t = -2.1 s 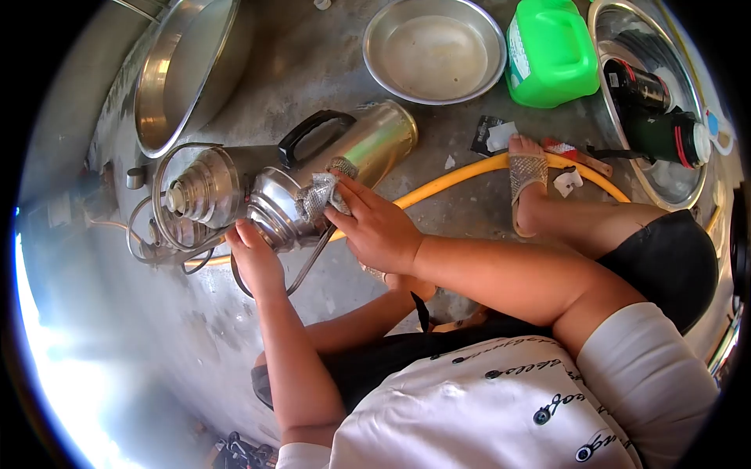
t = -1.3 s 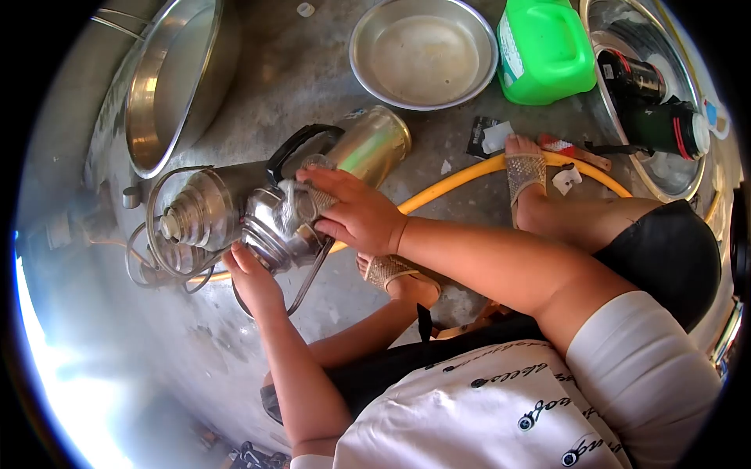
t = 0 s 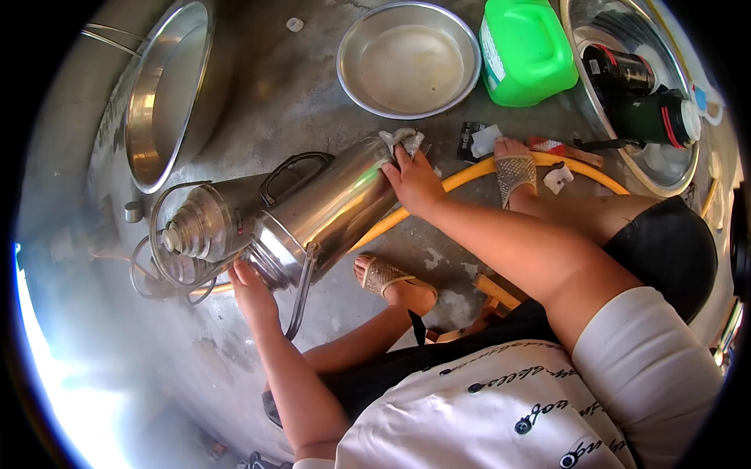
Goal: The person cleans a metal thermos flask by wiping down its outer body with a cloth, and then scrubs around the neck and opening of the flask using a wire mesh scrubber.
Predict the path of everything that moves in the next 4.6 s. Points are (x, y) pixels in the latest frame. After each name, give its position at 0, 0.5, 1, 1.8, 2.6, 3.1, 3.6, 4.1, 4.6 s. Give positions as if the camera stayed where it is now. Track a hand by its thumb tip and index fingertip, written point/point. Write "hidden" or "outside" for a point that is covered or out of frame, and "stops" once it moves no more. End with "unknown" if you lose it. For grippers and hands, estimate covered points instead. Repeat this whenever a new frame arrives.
silver mesh scrubbing cloth: (402, 142) (329, 181) (330, 170) (364, 155) (304, 192) (366, 139) (376, 142) (380, 133) (388, 134)
right hand: (385, 164)/(395, 142) (332, 221)/(332, 185) (342, 191)/(339, 161) (351, 187)/(358, 159) (323, 219)/(316, 199) (358, 167)/(367, 143) (351, 176)/(364, 146) (367, 152)/(380, 123) (376, 156)/(385, 138)

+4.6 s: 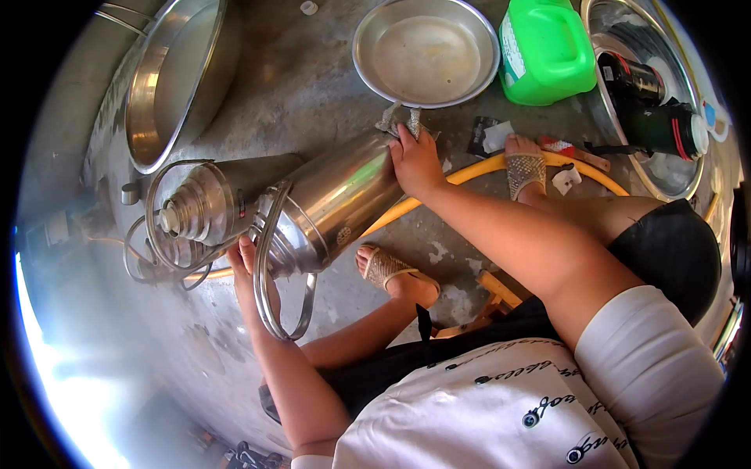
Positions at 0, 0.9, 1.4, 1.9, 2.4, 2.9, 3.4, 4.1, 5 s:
silver mesh scrubbing cloth: (402, 122) (410, 123) (381, 130) (382, 128) (415, 120) (285, 216) (362, 137) (416, 119) (384, 134)
left hand: (241, 234)/(247, 240) (235, 240)/(245, 234) (237, 232)/(244, 230) (228, 238)/(242, 234) (231, 240)/(246, 239) (234, 236)/(240, 232) (227, 238)/(236, 233) (234, 240)/(247, 235) (233, 238)/(250, 243)
right hand: (388, 143)/(399, 126) (394, 143)/(403, 129) (366, 165)/(374, 146) (359, 162)/(372, 137) (395, 135)/(412, 123) (318, 228)/(317, 212) (377, 146)/(385, 134) (401, 135)/(411, 123) (381, 167)/(392, 141)

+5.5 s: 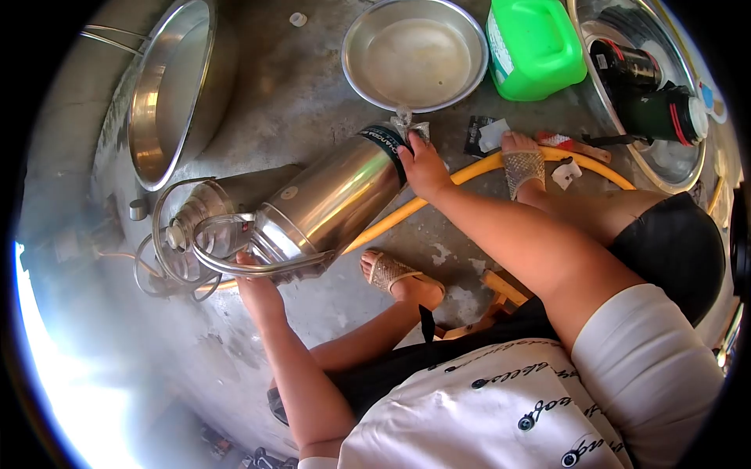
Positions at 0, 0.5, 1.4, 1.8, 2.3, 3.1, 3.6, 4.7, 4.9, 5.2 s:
silver mesh scrubbing cloth: (410, 128) (327, 167) (430, 128) (315, 182) (381, 133) (404, 121) (366, 132) (413, 128) (375, 144) (420, 133)
left hand: (236, 252)/(249, 251) (243, 250)/(242, 242) (253, 250)/(253, 247) (244, 248)/(243, 242) (245, 245)/(244, 243) (247, 248)/(241, 239) (247, 247)/(246, 243) (252, 237)/(251, 237) (242, 236)/(246, 236) (243, 243)/(245, 241)
right hand: (397, 147)/(407, 133) (318, 219)/(316, 201) (413, 141)/(424, 136) (338, 206)/(339, 182) (378, 156)/(385, 140) (393, 132)/(397, 122) (370, 150)/(371, 140) (386, 142)/(399, 139) (354, 186)/(373, 157) (397, 138)/(404, 140)

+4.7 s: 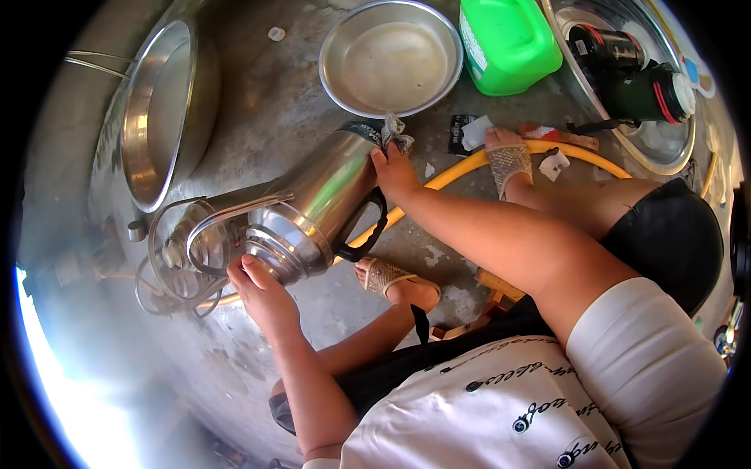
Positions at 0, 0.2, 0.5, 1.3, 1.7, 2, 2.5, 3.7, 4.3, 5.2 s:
silver mesh scrubbing cloth: (395, 134) (357, 154) (403, 138) (407, 144) (389, 142) hidden hidden (452, 145) (400, 144) (436, 158)
dark green label: (363, 132) (363, 132) (363, 132) (374, 133) (372, 131) (376, 132) (379, 134) (386, 133) (384, 132) (393, 136)
left hand: (244, 254)/(244, 254) (235, 254)/(240, 253) (236, 260)/(240, 258) (241, 252)/(243, 248) (242, 249)/(241, 244) (243, 248)/(240, 243) (244, 249)/(239, 242) (246, 251)/(239, 239) stops
right hand: (369, 151)/(383, 146) (338, 197)/(356, 166) (381, 146)/(388, 146) (402, 145)/(400, 133) (390, 143)/(389, 135) (399, 148)/(397, 138) (394, 142)/(396, 133) (449, 115)/(457, 109) (393, 146)/(396, 133) (420, 129)/(429, 126)

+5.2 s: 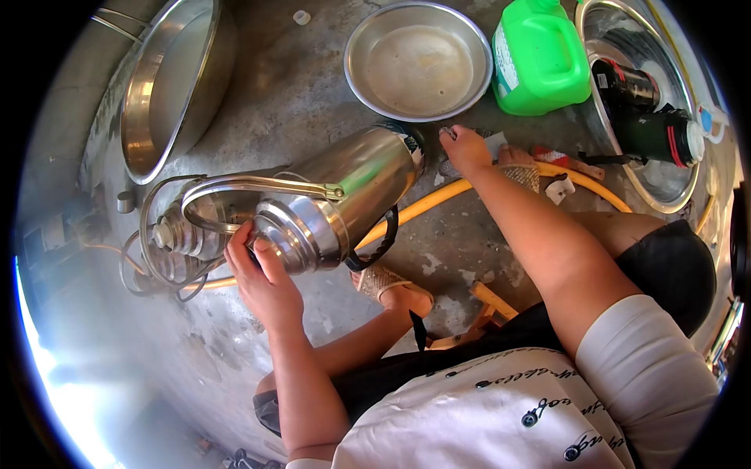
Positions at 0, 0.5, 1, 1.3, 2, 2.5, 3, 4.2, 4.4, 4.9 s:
steel thermos flask with black handle: (346, 196) (343, 198) (360, 202) (364, 203) (368, 203) (371, 207) (373, 205) (371, 208) stops
silver mesh scrubbing cloth: (449, 168) (426, 170) (442, 170) (444, 157) (466, 163) hidden hidden hidden hidden (465, 163)
dark green label: (410, 140) (412, 141) (437, 146) (454, 132) (457, 126) (447, 129) (435, 132) stops
left hand: (257, 235)/(248, 221) (258, 236)/(249, 219) (279, 239)/(267, 214) (288, 246)/(274, 214) (284, 250)/(270, 222) (303, 264)/(285, 231) (316, 266)/(293, 233) (318, 267)/(296, 236) (276, 246)/(274, 225) (279, 248)/(277, 234)
right hand: (439, 137)/(447, 135) (411, 136)/(413, 129) (438, 130)/(443, 126) (452, 124)/(450, 122) (460, 126)/(462, 113) (412, 137)/(417, 137) (450, 136)/(452, 129) (404, 140)/(412, 136) (412, 148)/(419, 150) (463, 140)/(465, 140)

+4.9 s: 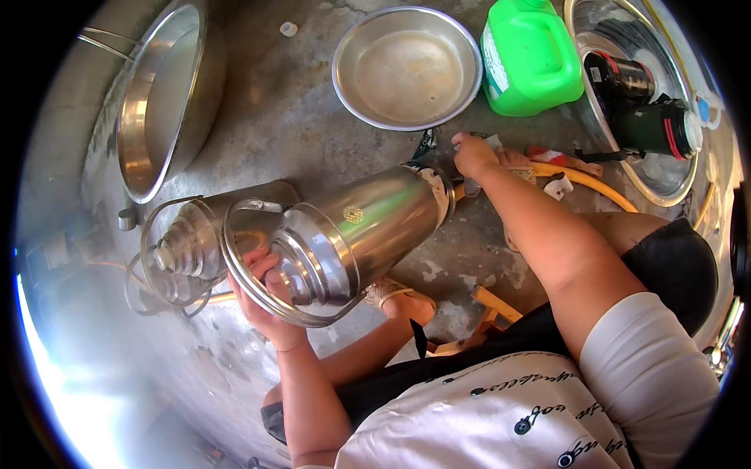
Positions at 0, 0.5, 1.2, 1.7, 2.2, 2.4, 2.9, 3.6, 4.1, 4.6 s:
steel thermos flask with black handle: (364, 230) (365, 232) (360, 231) (343, 226) (343, 215) (334, 219) (336, 234) (335, 290) (350, 285) (361, 271)
silver mesh scrubbing cloth: (460, 168) hidden hidden hidden (365, 225) (368, 227) (376, 233) (388, 241) (419, 235) (453, 229)
left hand: (275, 270)/(273, 255) (291, 272)/(286, 257) (256, 264)/(262, 253) (245, 264)/(251, 255) (249, 267)/(251, 254) (249, 268)/(251, 255) (279, 263)/(266, 250) (341, 284)/(265, 260) (376, 282)/(300, 252) (370, 265)/(298, 233)
right hand: (457, 145)/(459, 144) (422, 164)/(430, 162) (404, 170)/(402, 162) (402, 164)/(399, 151) (296, 235)/(278, 224) (361, 154)/(353, 144) (344, 155)/(333, 145) (379, 265)/(360, 194) (307, 182)/(316, 176) (447, 155)/(400, 148)

